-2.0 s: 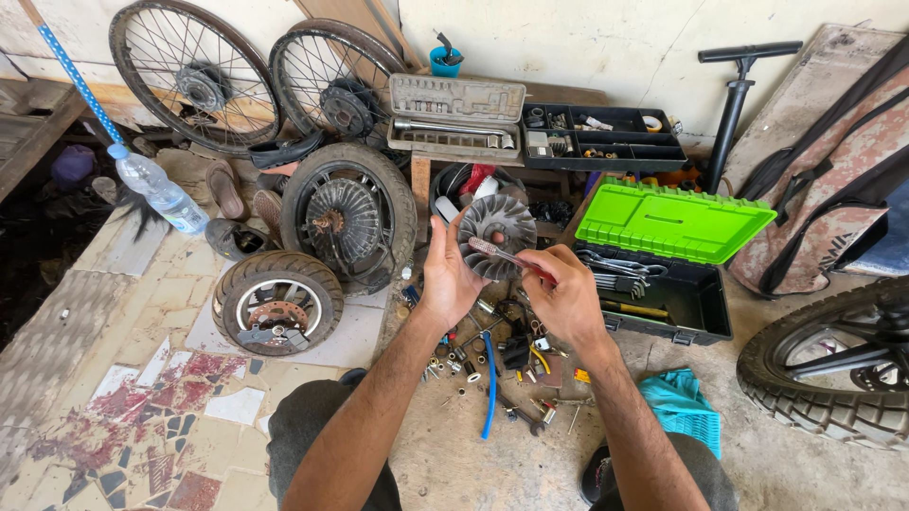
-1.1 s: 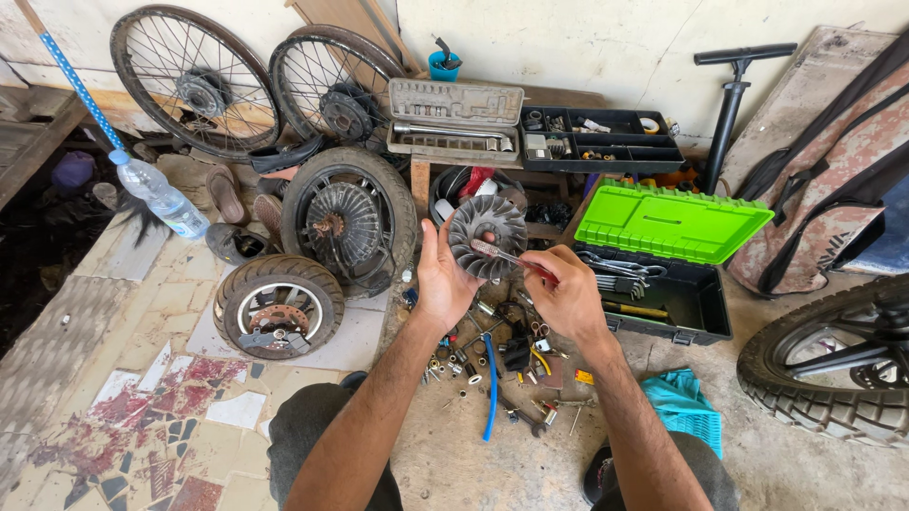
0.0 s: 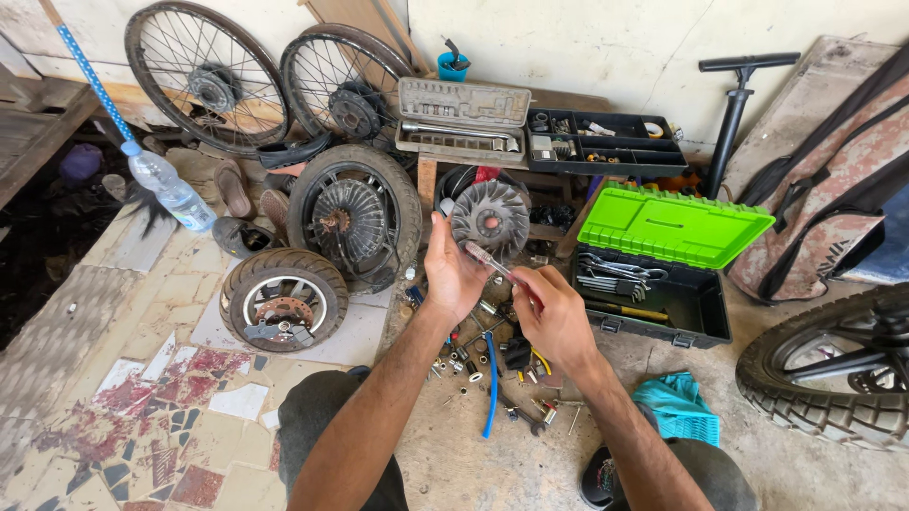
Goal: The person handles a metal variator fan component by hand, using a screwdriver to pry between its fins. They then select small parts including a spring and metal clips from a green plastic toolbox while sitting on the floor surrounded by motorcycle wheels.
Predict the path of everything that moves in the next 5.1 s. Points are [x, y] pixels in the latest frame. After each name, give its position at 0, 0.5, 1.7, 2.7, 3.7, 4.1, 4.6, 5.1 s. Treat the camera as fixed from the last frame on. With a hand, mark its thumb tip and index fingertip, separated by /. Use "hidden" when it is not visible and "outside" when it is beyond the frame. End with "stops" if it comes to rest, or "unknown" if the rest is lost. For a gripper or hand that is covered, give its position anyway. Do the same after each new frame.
finned metal variator fan: [490, 221] [503, 231] [569, 239] [584, 241] [579, 300] [585, 290] [585, 265] [531, 236]
red-handled toothbrush-like tool: [500, 270] [525, 272] [622, 287] [633, 286] [637, 273] [650, 271] [628, 235] [553, 231]
left hand: [430, 213]/[473, 200] [445, 214]/[487, 206] [532, 251]/[536, 225] [548, 246]/[551, 217] [572, 259]/[579, 269] [565, 237]/[588, 264] [563, 244]/[560, 253] [497, 192]/[553, 219]
right hand: [519, 289]/[516, 271] [540, 291]/[537, 272] [613, 309]/[618, 297] [621, 302]/[627, 289] [621, 275]/[597, 286] [617, 270]/[610, 278] [590, 258]/[607, 255] [546, 254]/[550, 240]

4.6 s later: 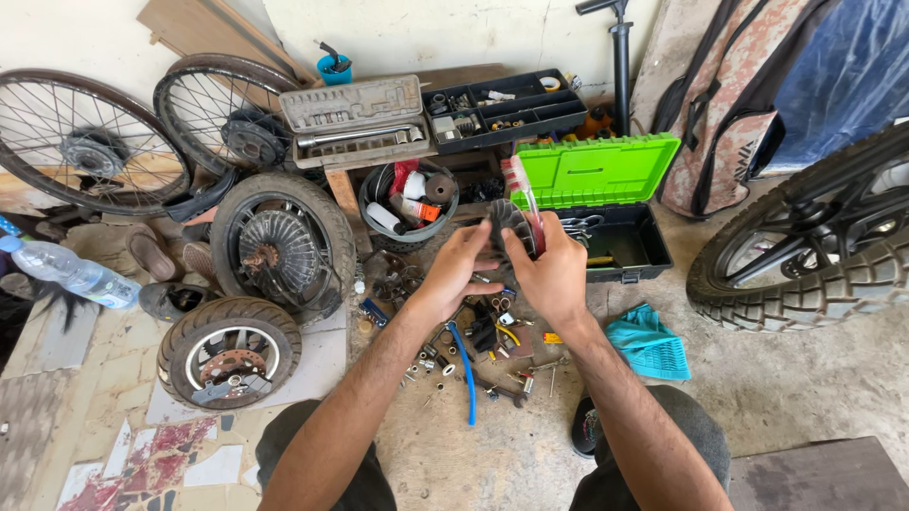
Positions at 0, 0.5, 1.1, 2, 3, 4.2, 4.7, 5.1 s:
finned metal variator fan: [510, 238] [453, 224] [447, 227] [409, 214] [402, 256] [422, 267] [424, 263] [431, 258]
red-handled toothbrush-like tool: [530, 203] [465, 221] [453, 244] [467, 220] [488, 288] [483, 301] stops
left hand: [484, 224]/[489, 232] [408, 191]/[470, 202] [402, 193]/[456, 197] [349, 200]/[409, 179] [378, 216]/[409, 235] [427, 237]/[428, 256] [430, 233]/[428, 248] [435, 229]/[431, 244]
right hand: [509, 232]/[525, 224] [467, 240]/[468, 225] [459, 248]/[463, 242] [466, 234]/[471, 238] [488, 299]/[493, 299] [471, 251]/[471, 251] [450, 208]/[454, 215] [454, 206]/[452, 211]

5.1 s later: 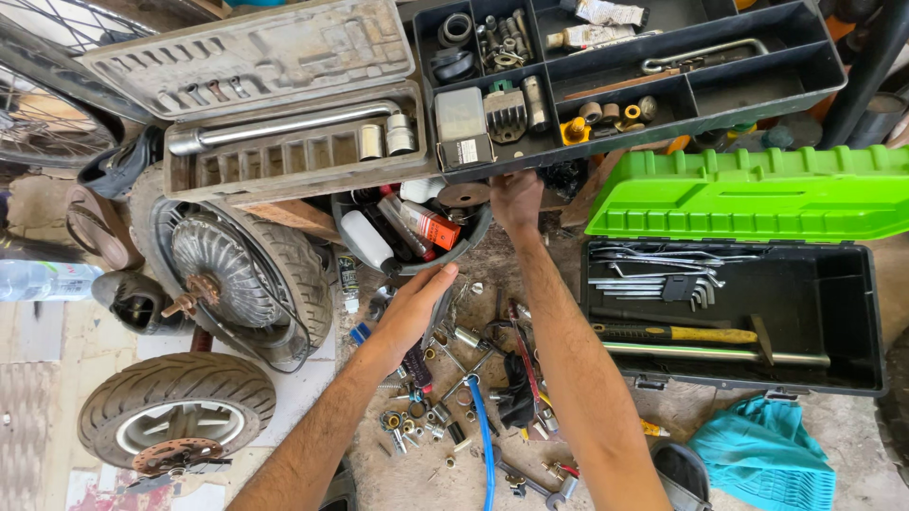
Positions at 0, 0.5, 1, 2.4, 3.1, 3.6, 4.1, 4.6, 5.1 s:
finned metal variator fan: [442, 305] [432, 314] [426, 315] [401, 253] [420, 244] [425, 249] [426, 253] [426, 255] [427, 261]
rusty brown disc: [463, 194] [463, 194] hidden [454, 217] stops
small teal tube with red end: hidden hidden [462, 182] [450, 260] [450, 260] [450, 260] hidden hidden hidden
left hand: [448, 268]/[449, 265] [442, 274]/[445, 271] [438, 274]/[437, 273] [418, 231]/[409, 235] [453, 244]/[411, 222] [456, 252]/[409, 226] [459, 261]/[411, 230] [461, 261]/[411, 230] [461, 266]/[412, 239]
right hand: [499, 169]/[495, 175] [516, 149]/[510, 158] [492, 169]/[490, 166] [469, 178]/[472, 180] [471, 201]/[475, 187] [482, 210]/[486, 192] [486, 215]/[490, 195] [487, 218]/[492, 198] [486, 222]/[491, 202]

